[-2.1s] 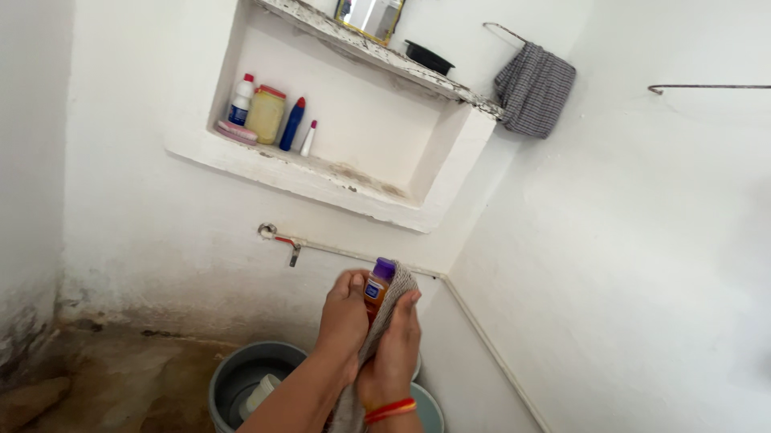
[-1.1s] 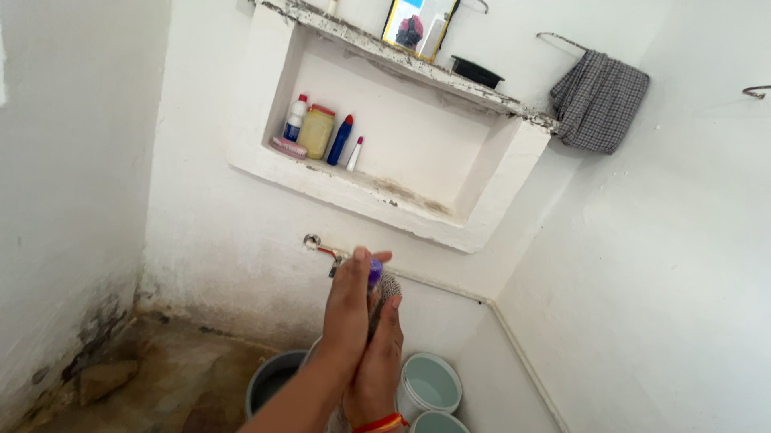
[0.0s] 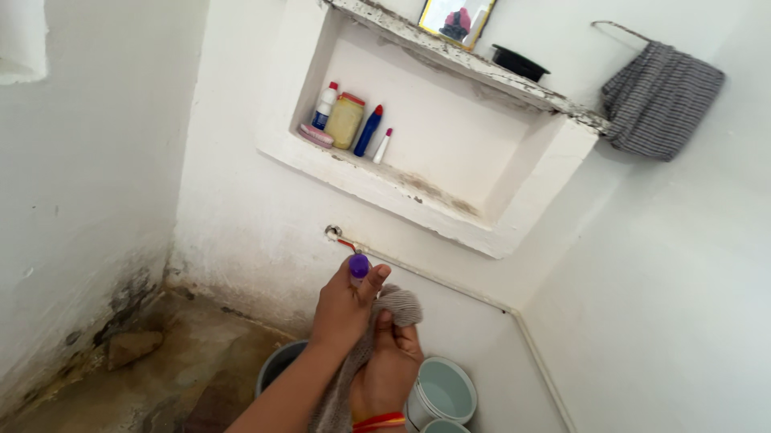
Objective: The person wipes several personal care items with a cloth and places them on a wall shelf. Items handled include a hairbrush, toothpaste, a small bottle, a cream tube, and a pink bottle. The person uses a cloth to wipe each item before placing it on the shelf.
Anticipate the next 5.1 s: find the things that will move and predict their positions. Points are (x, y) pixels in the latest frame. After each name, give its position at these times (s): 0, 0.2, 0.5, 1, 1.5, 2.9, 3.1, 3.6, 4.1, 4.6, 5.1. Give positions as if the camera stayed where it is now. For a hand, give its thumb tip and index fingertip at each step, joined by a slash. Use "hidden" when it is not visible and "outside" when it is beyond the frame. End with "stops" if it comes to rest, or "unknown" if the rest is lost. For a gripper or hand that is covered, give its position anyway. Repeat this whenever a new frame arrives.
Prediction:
small orange bottle with purple cap: (358, 275) (350, 272) (332, 239) (323, 184) (349, 131) (355, 122) (359, 127) (358, 116) (356, 105) stops
grey-beige woven cloth: (364, 349) (355, 333) (328, 272) (320, 206) (314, 167) (336, 142) (337, 143) (344, 140) (357, 144) (375, 178) (397, 214)
left hand: (387, 267)/(373, 275) (363, 284)/(357, 270) (326, 246)/(338, 236) (328, 185)/(329, 182) (353, 133)/(357, 126) (351, 131)/(356, 125) (357, 136)/(359, 129) (359, 127)/(356, 118) (374, 124)/(378, 127) (396, 156)/(401, 157) (418, 193)/(425, 193)
right hand: (390, 312)/(385, 296) (391, 275)/(387, 266) (348, 218)/(343, 223) (341, 170)/(337, 170) (343, 140)/(335, 135) (351, 126)/(354, 130) (353, 126)/(357, 129) (361, 123)/(362, 125) (382, 123)/(378, 126) (402, 155)/(399, 159) (433, 185)/(426, 190)

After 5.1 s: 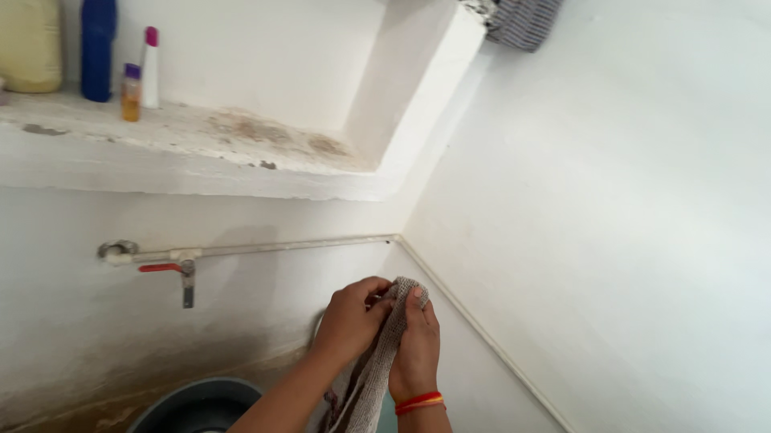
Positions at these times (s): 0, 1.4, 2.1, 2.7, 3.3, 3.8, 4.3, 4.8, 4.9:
grey-beige woven cloth: (376, 358) outside outside outside outside outside outside outside outside
left hand: (390, 300)/(391, 287) outside outside outside outside outside outside outside outside
right hand: (420, 289)/(398, 287) outside outside outside outside outside outside outside outside

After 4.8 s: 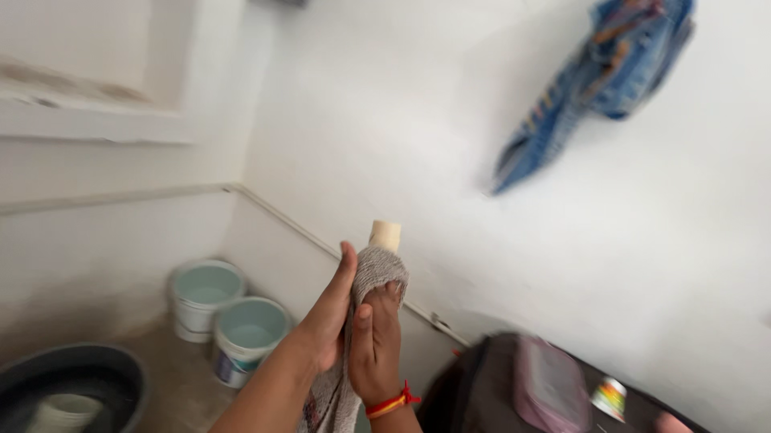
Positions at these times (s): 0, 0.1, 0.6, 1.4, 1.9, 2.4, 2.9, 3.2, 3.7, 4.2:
grey-beige woven cloth: (367, 289) (340, 264) (182, 342) (180, 245) (186, 241) (169, 162) (152, 286) (143, 277) (145, 239) (134, 252)
beige cream tube: (383, 241) (353, 226) (202, 231) (161, 83) (173, 79) (127, 130) (112, 143) (72, 124) (107, 112) (140, 121)
left hand: (340, 244)/(393, 277) (300, 237)/(353, 262) (112, 215)/(208, 207) (80, 117)/(185, 143) (111, 123)/(182, 147) (133, 160)/(125, 138) (137, 164)/(71, 128) (89, 123)/(20, 83) (83, 132)/(157, 147) (99, 178)/(140, 177)
right hand: (365, 295)/(357, 296) (326, 284)/(321, 288) (215, 232)/(208, 217) (152, 154)/(154, 134) (167, 151)/(172, 149) (150, 171)/(149, 155) (146, 194)/(145, 185) (146, 213)/(134, 182) (138, 154)/(136, 114) (115, 174)/(99, 157)

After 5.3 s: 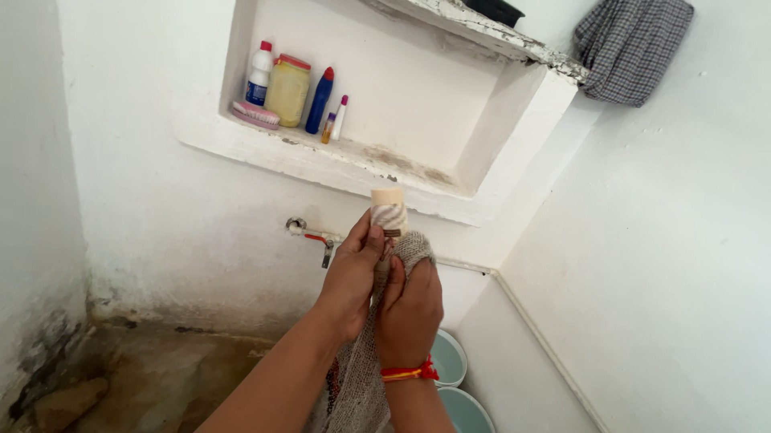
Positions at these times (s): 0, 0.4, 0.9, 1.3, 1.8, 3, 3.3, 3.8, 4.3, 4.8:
grey-beige woven cloth: (361, 349) (368, 343) (363, 339) (363, 356) (411, 345) (382, 321) (350, 292) (312, 269) (322, 268) (317, 274)
beige cream tube: (388, 220) (375, 216) (364, 238) (386, 245) (402, 272) (375, 256) (351, 227) (327, 224) (329, 227) (338, 195)
left hand: (378, 228)/(385, 209) (372, 236)/(370, 205) (346, 236)/(352, 220) (377, 241)/(382, 229) (404, 293)/(398, 249) (380, 262)/(376, 224) (356, 245)/(353, 210) (330, 229)/(336, 196) (330, 235)/(339, 204) (333, 183)/(343, 176)
right hand: (397, 257)/(403, 260) (386, 250)/(395, 253) (380, 286)/(397, 264) (404, 286)/(403, 278) (451, 274)/(446, 259) (388, 252)/(396, 247) (367, 229)/(376, 233) (336, 212)/(346, 212) (337, 221)/(344, 218) (346, 215)/(348, 212)

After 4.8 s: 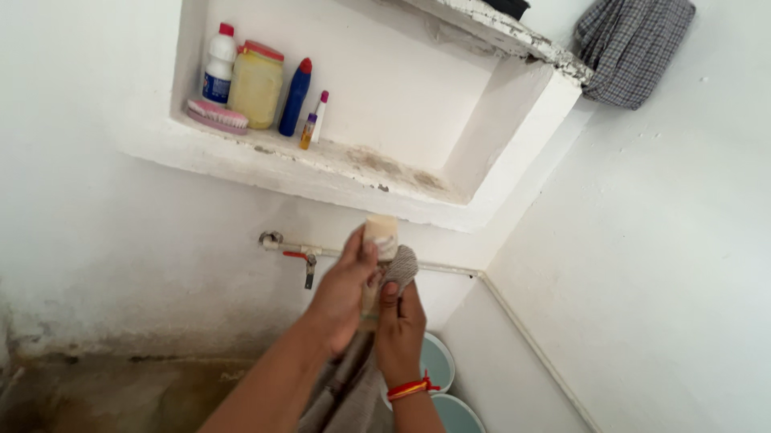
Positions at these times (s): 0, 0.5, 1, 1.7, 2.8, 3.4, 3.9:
grey-beige woven cloth: (357, 367) (354, 316) (359, 357) (371, 275) (327, 346) (293, 308) (313, 258)
beige cream tube: (377, 259) (385, 245) (423, 244) (373, 231) (309, 252) (214, 192) (293, 169)
left hand: (374, 247)/(378, 230) (348, 220)/(375, 210) (373, 247)/(387, 214) (346, 231)/(390, 225) (305, 234)/(341, 226) (270, 196)/(243, 177) (309, 217)/(313, 212)
right hand: (388, 284)/(384, 273) (353, 317)/(352, 300) (414, 271)/(408, 243) (354, 283)/(362, 245) (354, 269)/(336, 288) (340, 247)/(326, 258) (393, 222)/(371, 201)

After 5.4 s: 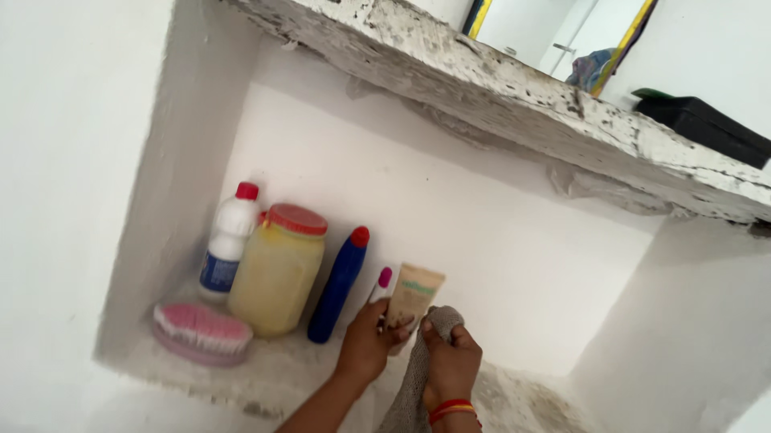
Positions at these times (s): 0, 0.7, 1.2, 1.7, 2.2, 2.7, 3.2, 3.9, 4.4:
small orange bottle with purple cap: outside outside outside outside (297, 302) hidden hidden (319, 312) (323, 320)
grey-beige woven cloth: (416, 373) (410, 368) (404, 396) (402, 413) (351, 382) (386, 372) (395, 374) (398, 376) (398, 389)
left hand: (406, 331)/(397, 306) (410, 320)/(403, 309) (403, 337)/(399, 322) (397, 347)/(376, 314) (329, 317)/(332, 299) (329, 327)/(311, 313) (335, 321)/(324, 301) (332, 320)/(317, 304) (350, 327)/(322, 299)
right hand: (424, 324)/(424, 325) (409, 319)/(423, 317) (406, 334)/(416, 341) (418, 344)/(433, 344) (346, 334)/(343, 318) (339, 342)/(337, 340) (342, 347)/(352, 342) (349, 347)/(357, 328) (344, 348)/(364, 330)

